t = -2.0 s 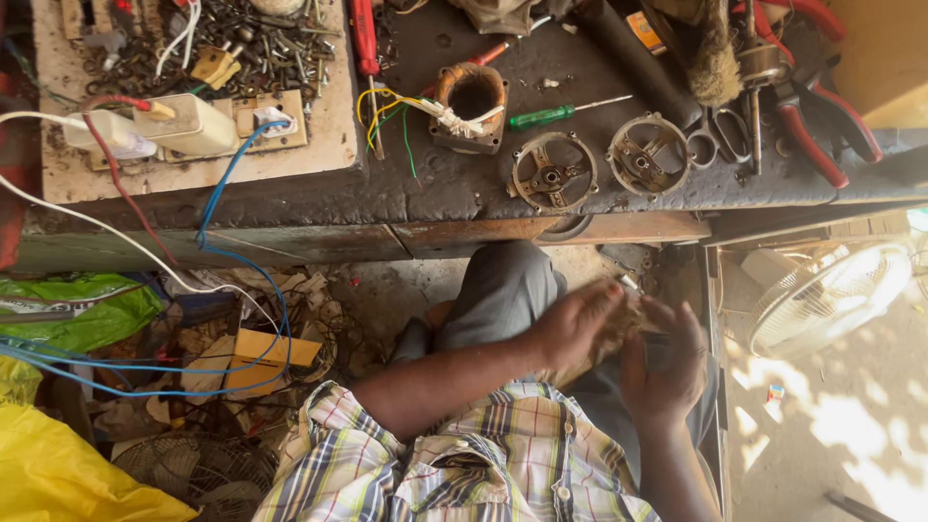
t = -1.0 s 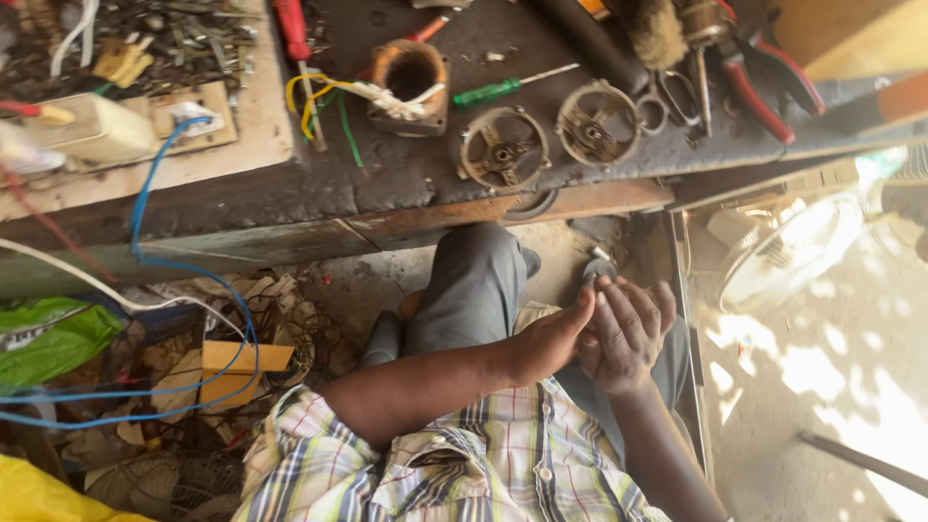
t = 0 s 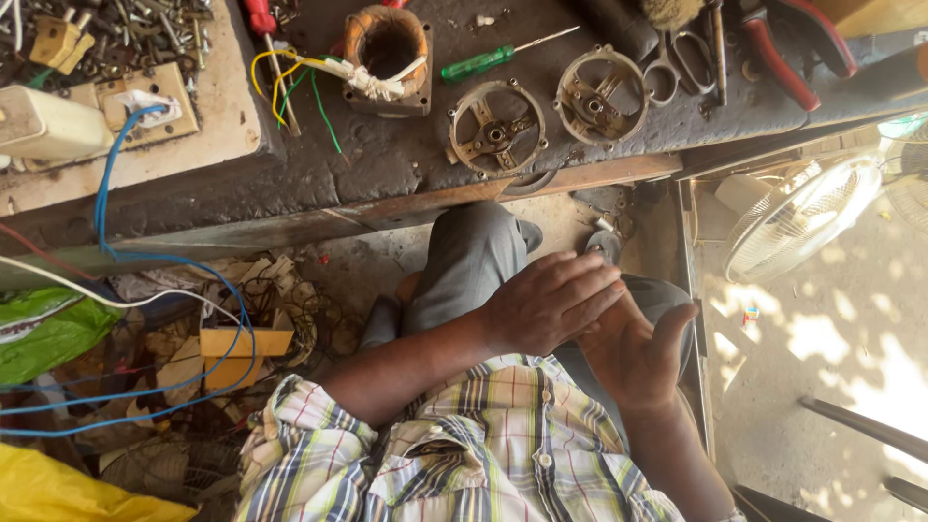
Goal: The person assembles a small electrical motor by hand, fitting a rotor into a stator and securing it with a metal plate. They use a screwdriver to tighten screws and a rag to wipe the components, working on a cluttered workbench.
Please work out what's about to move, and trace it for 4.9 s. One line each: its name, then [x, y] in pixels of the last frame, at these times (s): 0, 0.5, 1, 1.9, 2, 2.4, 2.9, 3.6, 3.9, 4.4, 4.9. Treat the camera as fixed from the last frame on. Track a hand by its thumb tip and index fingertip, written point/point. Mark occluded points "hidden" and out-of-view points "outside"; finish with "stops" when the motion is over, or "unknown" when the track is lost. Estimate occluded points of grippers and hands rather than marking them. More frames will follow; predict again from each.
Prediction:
small dirty brown rag: [584, 323] [571, 319] [556, 291] [564, 295] [563, 297] [579, 300] [573, 302] [588, 311] hidden hidden hidden
left hand: [598, 326]/[620, 283] [573, 332]/[569, 304] [543, 260]/[573, 273] [558, 266]/[604, 273] [557, 267]/[610, 272] [569, 302]/[598, 310] [565, 328]/[581, 333] [546, 319]/[550, 304] [464, 211]/[449, 149] [399, 117]/outside [397, 119]/outside
right hand: [693, 310]/[584, 265] [650, 345]/[583, 272] [596, 301]/[635, 255] [552, 329]/[565, 295] [560, 319]/[561, 290] [576, 309]/[581, 290] [572, 326]/[580, 311] [591, 302]/[588, 295] outside [592, 231]/[614, 189] [553, 308]/[559, 279]

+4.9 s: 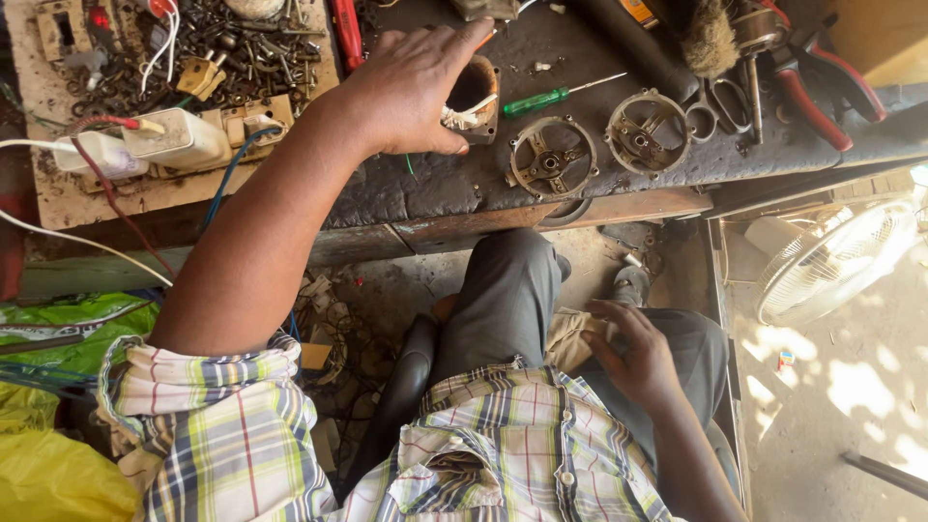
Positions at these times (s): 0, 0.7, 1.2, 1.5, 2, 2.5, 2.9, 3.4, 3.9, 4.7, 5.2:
copper-wound motor stator with lead wires: [467, 99] [462, 128] [444, 143] [445, 146] [541, 252] [562, 230] [544, 234] [482, 230] [441, 184] [434, 160] [591, 174]
round spoked metal motor end cover: [552, 158] [552, 158] [552, 158] [552, 158] [552, 158] [552, 158] [552, 158] [552, 158] [552, 158] [552, 200] [683, 237]
left hand: [456, 155]/[481, 16] [458, 196]/[428, 44] [442, 182]/[404, 88] [484, 201]/[372, 75] [537, 299]/[554, 191] [474, 327]/[457, 277] [504, 296]/[488, 251] [514, 290]/[453, 214] [439, 243]/[424, 160] [393, 208]/[436, 135] [582, 229]/[593, 156]
right hand: [588, 336]/[594, 307] [558, 309]/[582, 256] [556, 214]/[637, 153] [557, 227]/[637, 161] [527, 300]/[571, 194] [533, 292]/[609, 203] [525, 292]/[579, 201] [482, 276]/[541, 210] [526, 216]/[613, 159] [513, 247]/[611, 178] [601, 259]/[763, 232]

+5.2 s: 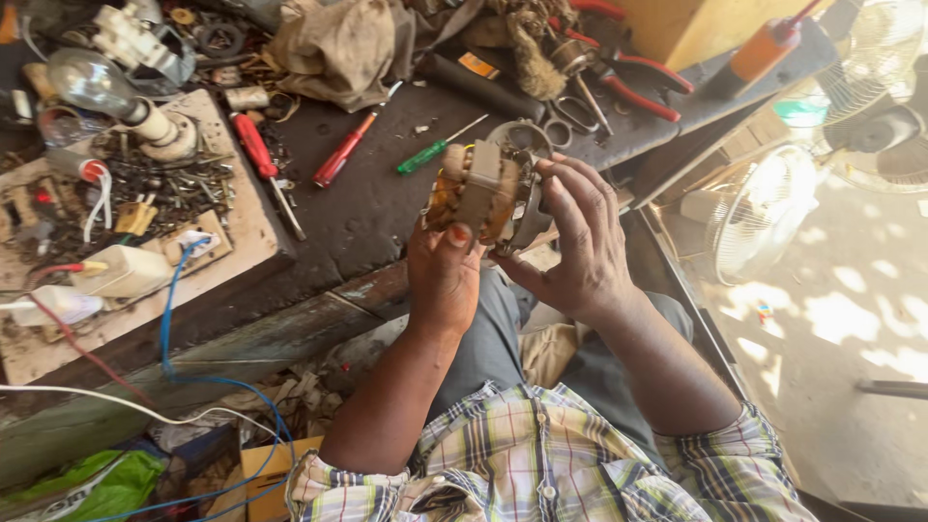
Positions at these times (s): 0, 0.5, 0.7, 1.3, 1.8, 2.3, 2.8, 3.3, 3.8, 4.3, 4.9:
copper-wound motor stator with lead wires: [476, 193] [531, 194] [538, 195] [558, 190] [627, 149] [521, 156] [413, 164] [303, 171] [269, 194] [298, 186] [298, 186]
round spoked metal motor end cover: [528, 206] [573, 222] [576, 224] [599, 215] [663, 179] [561, 179] [462, 178] [366, 178] [339, 192] [351, 183] [351, 183]
left hand: [459, 229]/[463, 178] [525, 237]/[526, 184] [529, 235]/[533, 187] [554, 218]/[557, 182] [618, 168]/[609, 151] [603, 180]/[602, 178] [592, 160]/[578, 160] [380, 192]/[326, 156] [360, 203]/[296, 179] [339, 255]/[279, 236] [501, 334]/[509, 323]
right hand: [494, 249]/[551, 177] [525, 257]/[611, 203] [525, 263]/[617, 208] [548, 247]/[641, 194] [617, 199]/[702, 152] [614, 206]/[685, 168] [598, 232]/[679, 180] [530, 326]/[527, 308] [514, 343]/[509, 320] [519, 337]/[517, 314] [541, 331]/[544, 306]

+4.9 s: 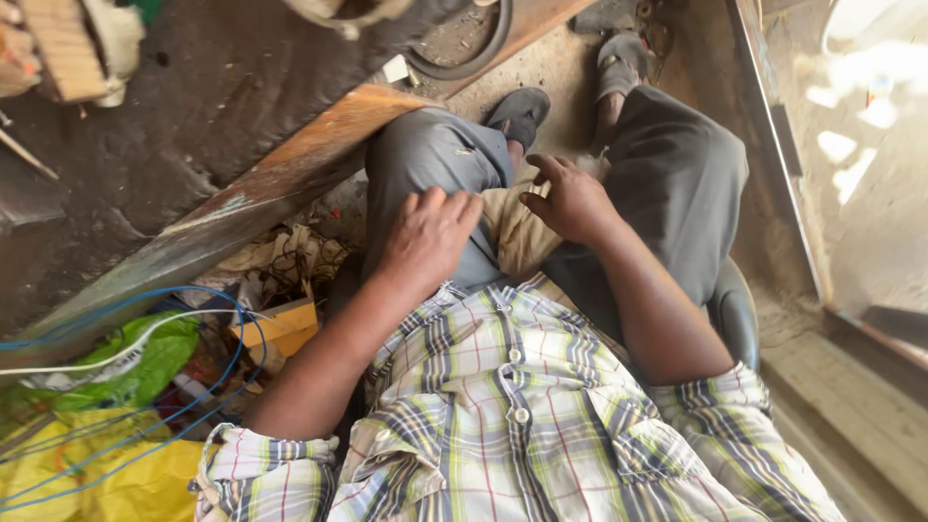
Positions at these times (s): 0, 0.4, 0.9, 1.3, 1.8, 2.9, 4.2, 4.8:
left hand: [460, 227]/[471, 207] [468, 237]/[476, 222] [484, 215]/[473, 209] [474, 222]/[466, 209] [472, 229]/[463, 217] [418, 78]/[414, 87] [430, 57]/[419, 49] [497, 126]/[485, 118]
right hand: [525, 196]/[532, 157] [521, 192]/[523, 160] [488, 206]/[475, 197] [489, 213]/[486, 171] [558, 160]/[570, 122] [481, 171]/[484, 148] [555, 143]/[572, 88] [604, 190]/[565, 218]

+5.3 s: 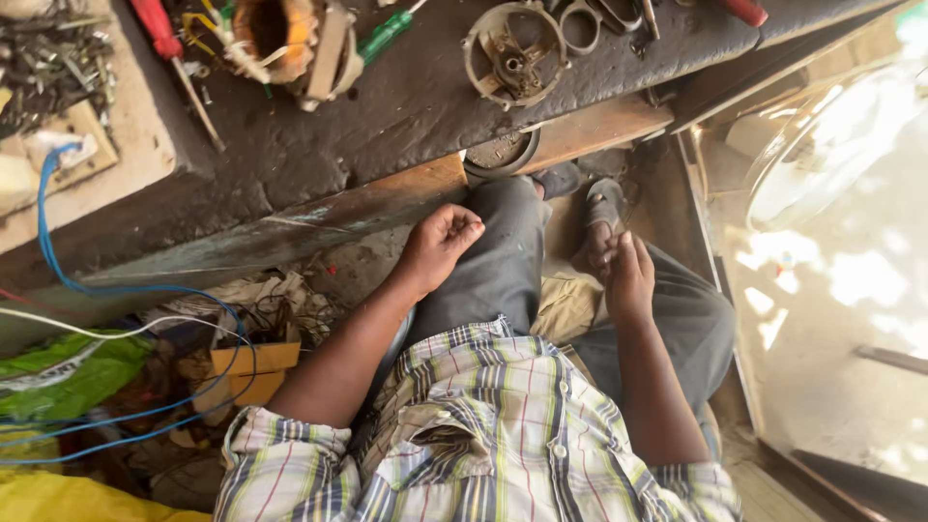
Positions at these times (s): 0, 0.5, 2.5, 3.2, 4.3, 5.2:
copper-wound motor stator with lead wires: [290, 41] [290, 41] hidden [293, 103] [303, 105] [371, 74]
round spoked metal motor end cover: [344, 61] [344, 61] [356, 63] [376, 44] [382, 50] [389, 52]
left hand: [481, 228]/[478, 226] [435, 250]/[429, 238] unknown
right hand: [625, 238]/[610, 243] [572, 279]/[582, 258] [357, 126]/outside [364, 114]/outside [368, 121]/outside [376, 122]/outside

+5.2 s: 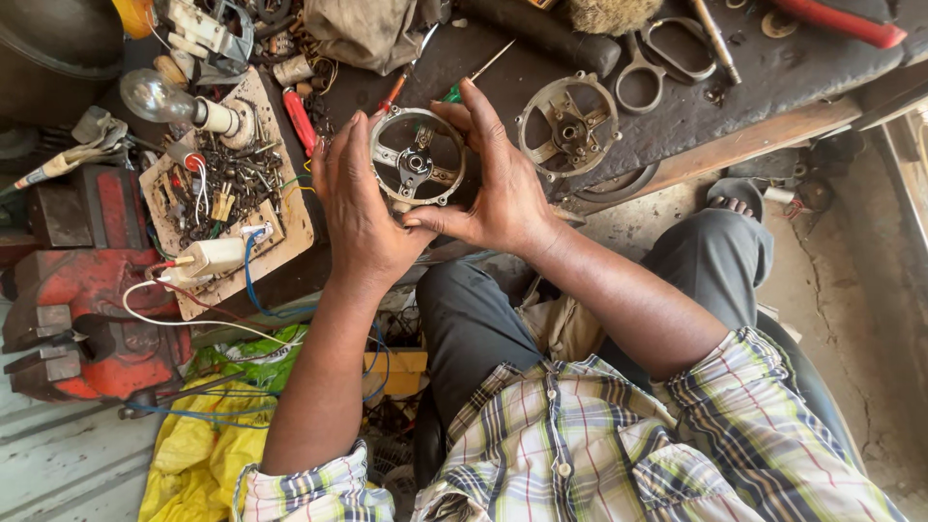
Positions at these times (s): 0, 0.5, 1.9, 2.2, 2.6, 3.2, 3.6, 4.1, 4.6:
copper-wound motor stator with lead wires: [412, 171] [409, 175] [369, 215] stops
round spoked metal motor end cover: [418, 158] [409, 158] [394, 187] [388, 211] [463, 198] [434, 142] [427, 145] [435, 141] [446, 141]
left hand: [450, 195]/[357, 118] [462, 201]/[354, 118] [445, 224]/[350, 151] [443, 241]/[342, 178] [510, 245]/[408, 164] [489, 169]/[378, 127] [485, 171]/[370, 128] [493, 170]/[376, 122] [502, 170]/[390, 117]
right hand: [411, 230]/[474, 79] [413, 229]/[463, 85] [425, 253]/[440, 122] [467, 263]/[476, 170] [617, 235]/[660, 179] [543, 208]/[616, 115] [531, 190]/[595, 91] [534, 176]/[589, 57] [535, 171]/[586, 50]

